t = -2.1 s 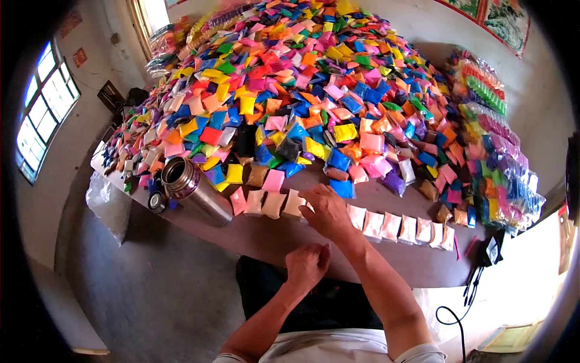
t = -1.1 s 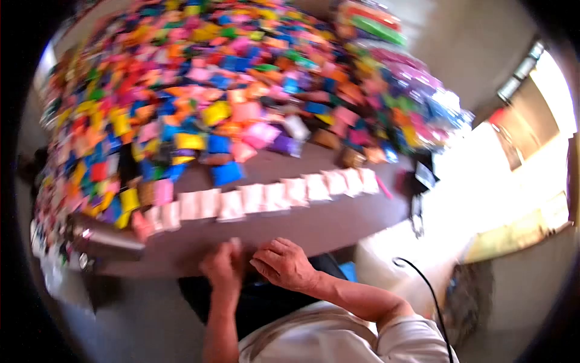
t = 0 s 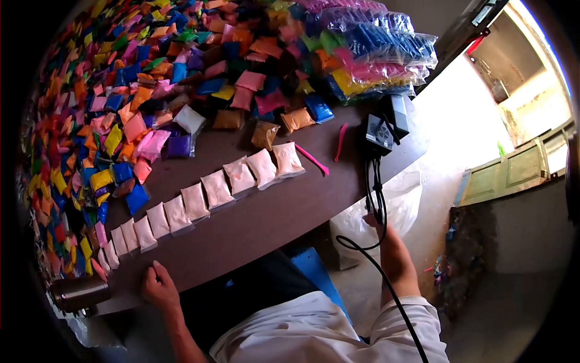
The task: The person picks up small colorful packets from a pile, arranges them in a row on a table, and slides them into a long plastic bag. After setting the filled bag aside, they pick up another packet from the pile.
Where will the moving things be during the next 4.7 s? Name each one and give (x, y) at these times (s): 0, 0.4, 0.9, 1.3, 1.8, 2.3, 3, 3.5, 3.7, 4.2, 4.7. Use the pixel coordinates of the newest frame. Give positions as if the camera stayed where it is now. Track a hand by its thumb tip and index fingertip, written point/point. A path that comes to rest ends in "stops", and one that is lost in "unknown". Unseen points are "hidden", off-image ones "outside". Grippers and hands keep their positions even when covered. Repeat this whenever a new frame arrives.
clear plastic bag: hidden hidden (397, 186) (402, 186) (413, 231) (333, 299) (247, 309) (225, 314) (227, 312) (207, 314) (202, 317)
left hand: (154, 259)/(159, 275) (154, 258)/(159, 271) (153, 257)/(158, 270) (151, 260)/(157, 271) (155, 261)/(160, 272) (229, 294)/(238, 303) (194, 306)/(231, 301) (192, 306)/(209, 314) (167, 308)/(186, 315) (155, 310)/(170, 320) (160, 305)/(180, 320)
right hand: (364, 206)/(364, 210) (374, 201)/(376, 198) (374, 195)/(373, 194) (386, 194)/(388, 196) (399, 237)/(401, 233) (334, 284)/(331, 291) (254, 298)/(242, 294) (241, 298)/(242, 294) (254, 279)/(254, 280) (262, 321)/(262, 274) (234, 309)/(222, 300)

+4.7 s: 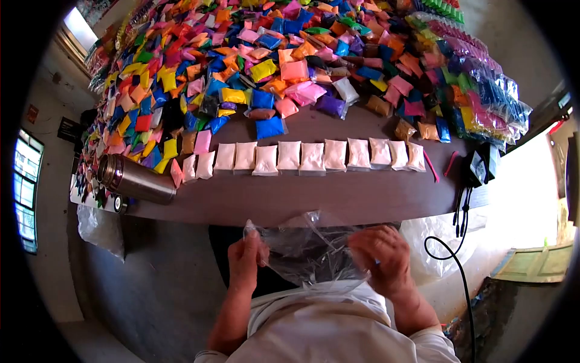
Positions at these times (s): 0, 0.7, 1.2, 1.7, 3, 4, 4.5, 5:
clear plastic bag: (308, 252) (318, 223) (316, 220) (315, 220) (309, 234) (309, 195) (301, 204) (308, 204)
left hand: (254, 229)/(262, 253) (237, 227)/(255, 235) (229, 229)/(267, 239) (269, 241)/(283, 247) (288, 257)/(287, 268) (221, 215)/(238, 224) (234, 206)/(239, 206) (242, 195)/(239, 188)
right hand: (356, 250)/(356, 236) (387, 200)/(369, 204) (373, 209)/(367, 230) (357, 233)/(343, 236) (336, 176)/(333, 170) (379, 188)/(383, 182) (375, 196)/(377, 192) (371, 195)/(376, 193)

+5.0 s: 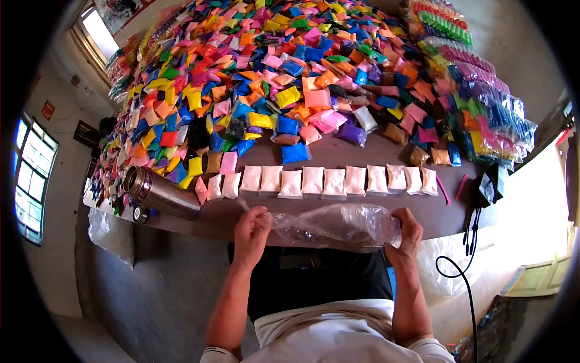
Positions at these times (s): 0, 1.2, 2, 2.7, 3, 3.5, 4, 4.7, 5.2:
clear plastic bag: (331, 226) (321, 213) (317, 214) (318, 212) (318, 206) (306, 212) (308, 212) (313, 215) (308, 211)
left hand: (268, 215)/(264, 209) (262, 214)/(264, 216) (261, 218)/(266, 220) (263, 218)/(265, 220) (265, 215)/(266, 217) (251, 214)/(254, 219) (254, 216)/(257, 219) (261, 220)/(259, 220) (255, 220)/(258, 222)
right hand: (388, 218)/(393, 216) (354, 244)/(363, 227) (322, 249)/(318, 233) (291, 245)/(282, 235) (296, 241)/(282, 231) (335, 244)/(335, 216) (312, 251)/(307, 228) (288, 244)/(284, 232) (336, 243)/(338, 236)

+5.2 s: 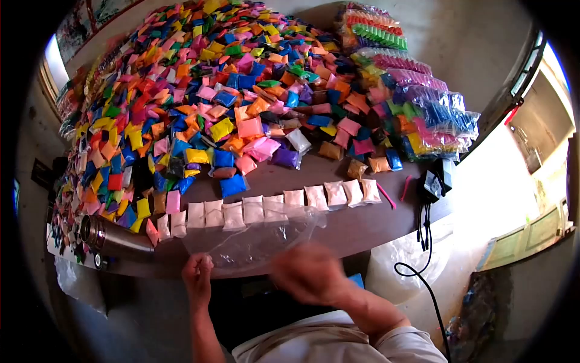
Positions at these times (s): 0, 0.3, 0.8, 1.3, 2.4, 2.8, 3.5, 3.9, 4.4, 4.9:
clear plastic bag: (254, 240) (251, 238) (252, 236) (252, 234) (251, 237) (237, 231) (240, 229) (242, 228) (248, 238) (248, 236)
pale pink packet: (371, 191) (371, 189) (370, 183) (355, 186) (297, 266) (234, 252) (223, 262) (228, 266) (236, 264) (235, 263)
pale pink packet: (353, 192) (353, 192) (353, 193) (350, 191) (288, 279) (233, 258) (220, 265) (224, 268) (229, 267) (229, 268)
left hand: (206, 256)/(209, 258) (206, 256)/(208, 257) (207, 258)/(208, 258) (207, 258)/(209, 259) (210, 258)/(211, 259) (213, 257)/(211, 261) (217, 259)/(212, 262) stops
right hand: (280, 270)/(279, 264) (365, 199)/(368, 178) (375, 195)/(377, 178) (356, 198)/(359, 176) (292, 273)/(300, 247) (230, 256)/(240, 243) (226, 269)/(227, 247) (232, 279)/(229, 252) (341, 209)/(339, 192) (334, 195)/(330, 182)

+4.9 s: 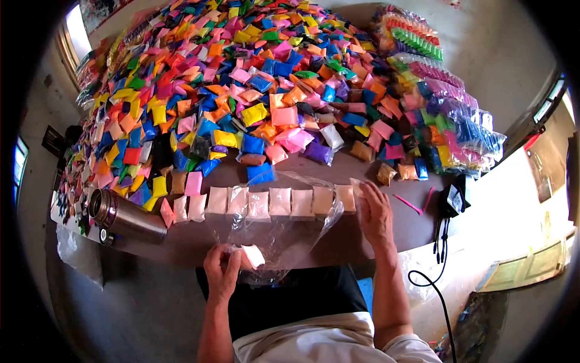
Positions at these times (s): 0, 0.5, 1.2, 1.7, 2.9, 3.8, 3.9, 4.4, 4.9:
pale pink packet: (359, 191) (355, 183) (268, 246) (263, 249) (269, 245) stops
pale pink packet: (344, 198) (349, 188) (262, 251) (257, 253) (261, 249) stops
pale pink packet: (323, 201) (323, 201) (323, 201) (323, 201) (323, 201) (316, 192) (319, 183) (300, 196) (352, 182)
pale pink packet: (302, 202) (302, 202) (302, 202) (302, 202) (302, 202) (302, 202) (302, 202) (296, 203) (347, 187)
right hand: (365, 197)/(363, 184) (357, 195)/(360, 177) (263, 252)/(273, 235) (265, 258)/(268, 241) (284, 253)/(281, 237) (319, 179)/(322, 179) (319, 173)/(322, 176) (300, 186)/(301, 182) (354, 179)/(358, 169)

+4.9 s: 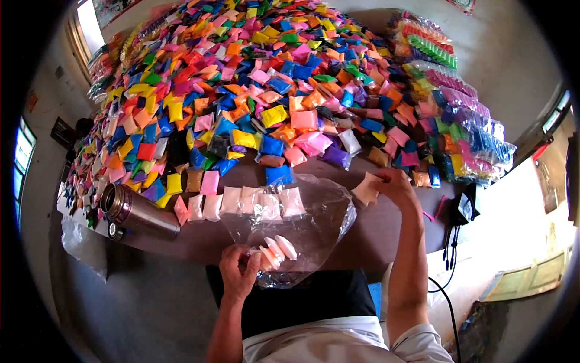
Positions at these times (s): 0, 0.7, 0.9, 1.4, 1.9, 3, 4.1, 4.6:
clear plastic bag: (288, 229) (289, 230) (290, 230) (289, 229) (289, 228) (282, 231) (289, 241) (288, 238)
pale pink packet: (369, 187) (367, 187) (368, 188) (374, 186) (323, 233) (308, 241) stops
pale pink packet: (363, 192) (363, 192) (362, 192) (369, 189) (305, 240) (285, 248) (282, 251) (278, 250)
pale pink packet: (292, 201) (292, 201) (292, 201) (292, 201) (292, 201) (292, 201) (289, 200) (269, 201)
right hand: (371, 185)/(374, 174) (363, 201)/(374, 185) (364, 197)/(378, 184) (371, 188)/(380, 185) (330, 236)/(338, 236) (316, 138)/(315, 135) (297, 205)/(292, 187) (273, 204)/(278, 189)

